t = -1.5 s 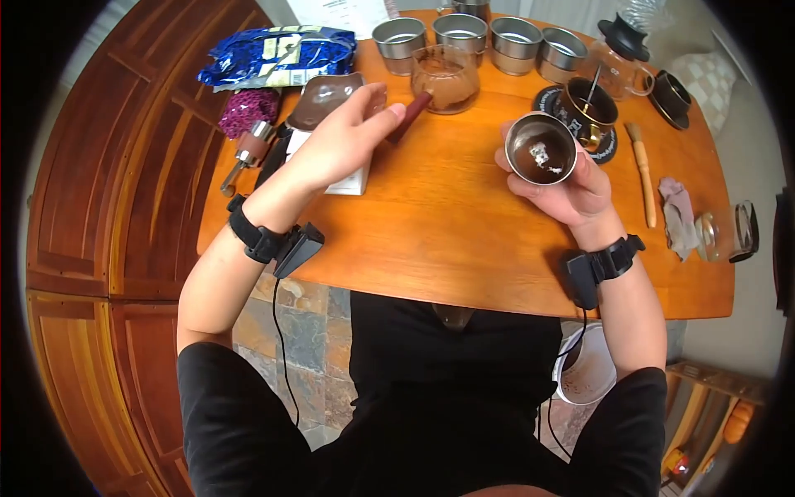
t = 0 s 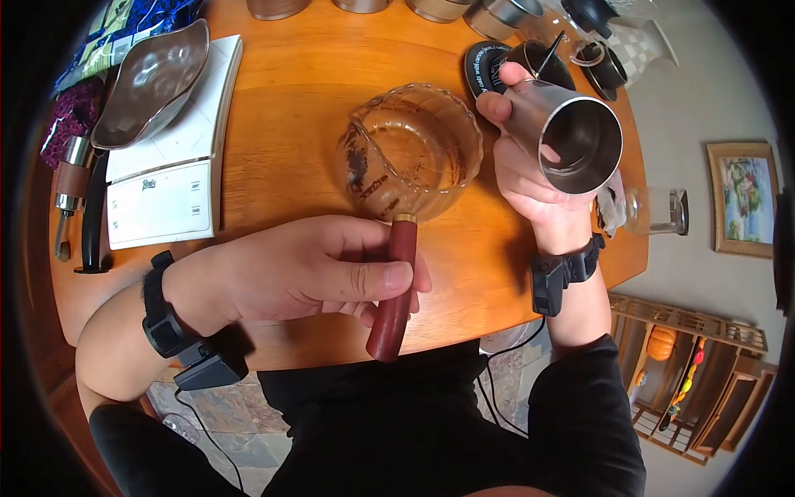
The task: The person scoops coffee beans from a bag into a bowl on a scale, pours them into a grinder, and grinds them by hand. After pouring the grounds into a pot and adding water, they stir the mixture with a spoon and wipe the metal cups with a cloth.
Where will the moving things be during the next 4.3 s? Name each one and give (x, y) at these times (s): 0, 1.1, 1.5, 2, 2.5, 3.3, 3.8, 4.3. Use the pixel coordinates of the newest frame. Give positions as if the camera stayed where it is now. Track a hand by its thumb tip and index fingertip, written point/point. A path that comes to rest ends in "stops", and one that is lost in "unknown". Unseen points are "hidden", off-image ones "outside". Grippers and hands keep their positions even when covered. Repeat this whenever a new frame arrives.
glass pot with red wooden handle: (409, 155) (414, 185) (434, 187) (431, 189) (424, 188) (415, 185) (419, 185) hidden
steel grinder catch cup: (562, 134) (567, 120) (571, 131) (572, 122) (552, 135) (542, 108) (557, 101) (551, 128)
left hand: (407, 275)/(420, 285) (406, 299)/(418, 317) stops
right hand: (591, 88)/(494, 66) (594, 94)/(503, 47) (618, 109)/(537, 39) (623, 136)/(541, 38) (605, 92)/(524, 53) (570, 92)/(493, 59) (581, 98)/(497, 53) (581, 97)/(507, 44)

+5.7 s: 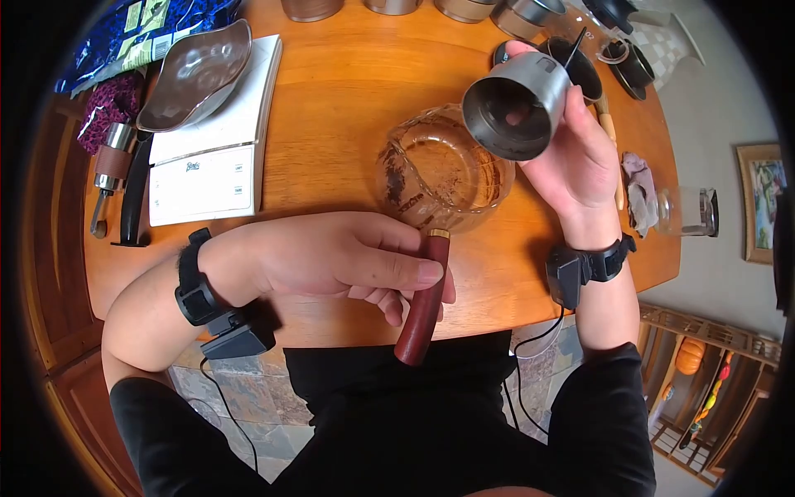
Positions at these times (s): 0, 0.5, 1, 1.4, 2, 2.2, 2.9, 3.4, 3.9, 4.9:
glass pot with red wooden handle: (445, 170) (445, 169) (446, 180) (448, 189) (442, 193) (442, 192) (441, 191) (449, 190) stops
steel grinder catch cup: (515, 106) (566, 84) (568, 107) (562, 123) (538, 156) (537, 155) (535, 155) (553, 125) (582, 125) (583, 141)
left hand: (431, 272)/(446, 294) (435, 271)/(446, 295) (433, 290)/(441, 311) (427, 300)/(438, 320) (428, 305)/(434, 319) unknown
right hand: (577, 80)/(512, 46) (594, 91)/(517, 45) (625, 92)/(542, 45) (641, 111)/(553, 45) (614, 178)/(562, 62) (610, 185)/(575, 59) (606, 211)/(587, 61) (625, 111)/(557, 53) (607, 72)/(519, 58) (610, 74)/(524, 71)

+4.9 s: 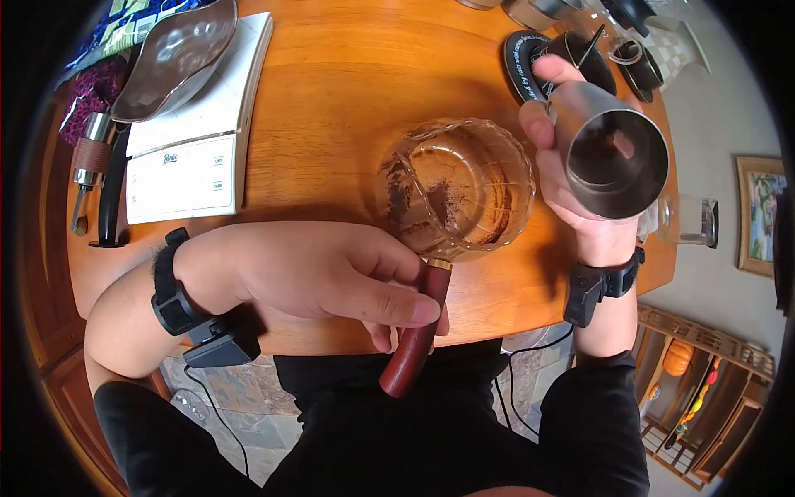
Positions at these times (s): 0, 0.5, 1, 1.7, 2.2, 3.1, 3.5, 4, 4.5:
steel grinder catch cup: (606, 149) (605, 151) (580, 132) (551, 156) (559, 166) (613, 124) (624, 154) (613, 170) (624, 145)
right hand: (639, 81)/(548, 66) (634, 85)/(536, 62) (676, 134)/(561, 51) (630, 203)/(578, 53) (648, 245)/(601, 57) (644, 92)/(543, 36) (650, 92)/(555, 60) (633, 86)/(553, 88) (636, 78)/(546, 79)

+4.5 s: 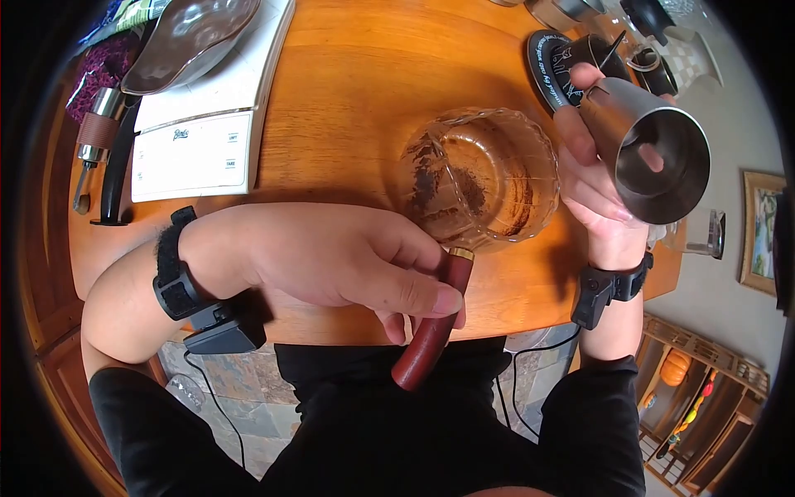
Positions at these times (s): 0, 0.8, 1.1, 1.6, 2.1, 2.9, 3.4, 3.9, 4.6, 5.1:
steel grinder catch cup: (646, 149) (606, 155) (579, 150) (588, 163) (636, 131) (618, 148) (667, 120) (607, 141) (581, 148) (586, 144)
right hand: (660, 85)/(575, 78) (678, 96)/(576, 71) (681, 155)/(580, 74) (687, 223)/(604, 57) (660, 98)/(574, 46) (681, 105)/(578, 46) (683, 130)/(592, 50) (707, 141)/(615, 46) (629, 207)/(624, 69) (657, 208)/(626, 58)

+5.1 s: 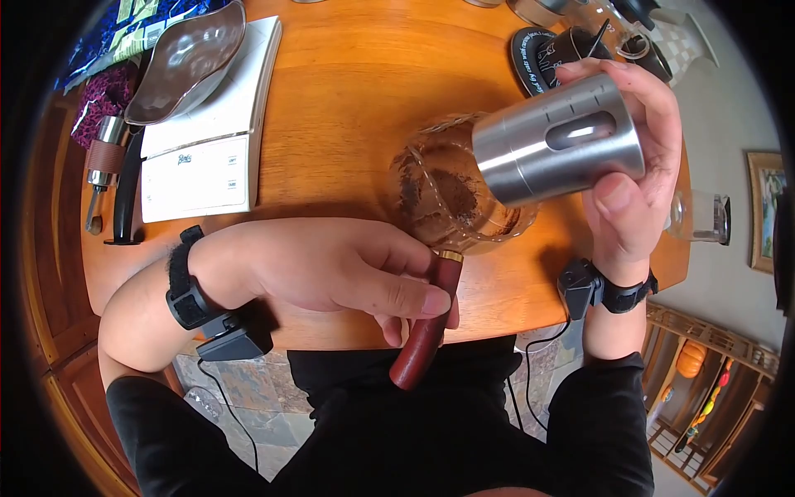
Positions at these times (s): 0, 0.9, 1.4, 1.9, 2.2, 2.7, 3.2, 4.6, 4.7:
glass pot with red wooden handle: (460, 184) (502, 164) (516, 166) (516, 166) (516, 166) (516, 166) (516, 166) (569, 154) (563, 162)
steel grinder catch cup: (556, 140) (605, 75) (645, 118) (652, 260) hidden (61, 247) (82, 231) (91, 220) (91, 220)
left hand: (441, 306)/(445, 324) (440, 257)/(456, 282) (435, 235)/(423, 224) (629, 394)/(745, 264) unknown
right hand: (629, 197)/(596, 46) (661, 101)/(572, 38) (694, 151)/(623, 95) (706, 311)/(576, 122) (731, 261)/(631, 171) (730, 224)/(642, 145) (726, 198)/(652, 141) (700, 230)/(706, 230) (700, 221)/(707, 220)

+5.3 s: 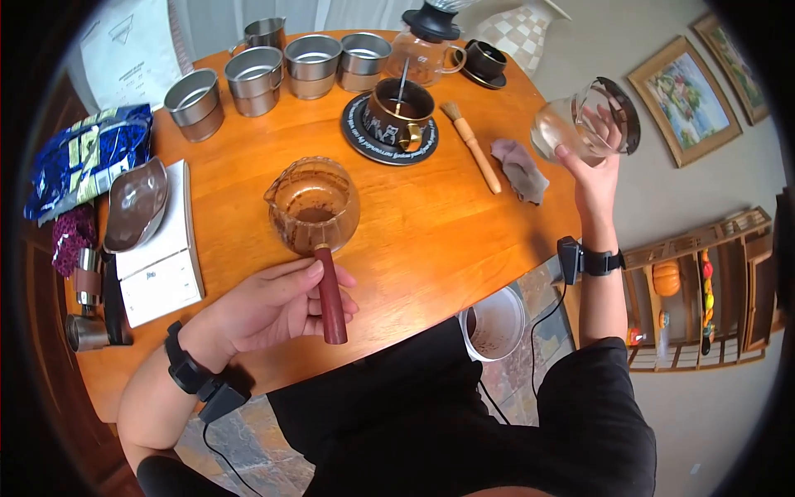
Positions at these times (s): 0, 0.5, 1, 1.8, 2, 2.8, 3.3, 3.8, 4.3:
glass pot with red wooden handle: (313, 206) (298, 235) (300, 231) (300, 228) (303, 231) (289, 230) stops
glass water carafe with black rim: (584, 124) (466, 112) (430, 145) (422, 177) (414, 182) (410, 189) (419, 192) (420, 180) (426, 178)
left hand: (316, 263)/(349, 285) (331, 305)/(356, 320) (336, 320)/(354, 334) (338, 327)/(340, 346) (338, 337)/(347, 346) (338, 321)/(335, 346) (337, 321)/(334, 343) (338, 331)/(347, 343) (339, 330)/(352, 338)
right hand: (558, 148)/(595, 109) (436, 155)/(467, 59) (402, 161)/(419, 71) (399, 195)/(367, 127) (390, 183)/(388, 101) (381, 194)/(384, 106) (394, 194)/(378, 123) (383, 205)/(405, 102) (391, 203)/(404, 101)

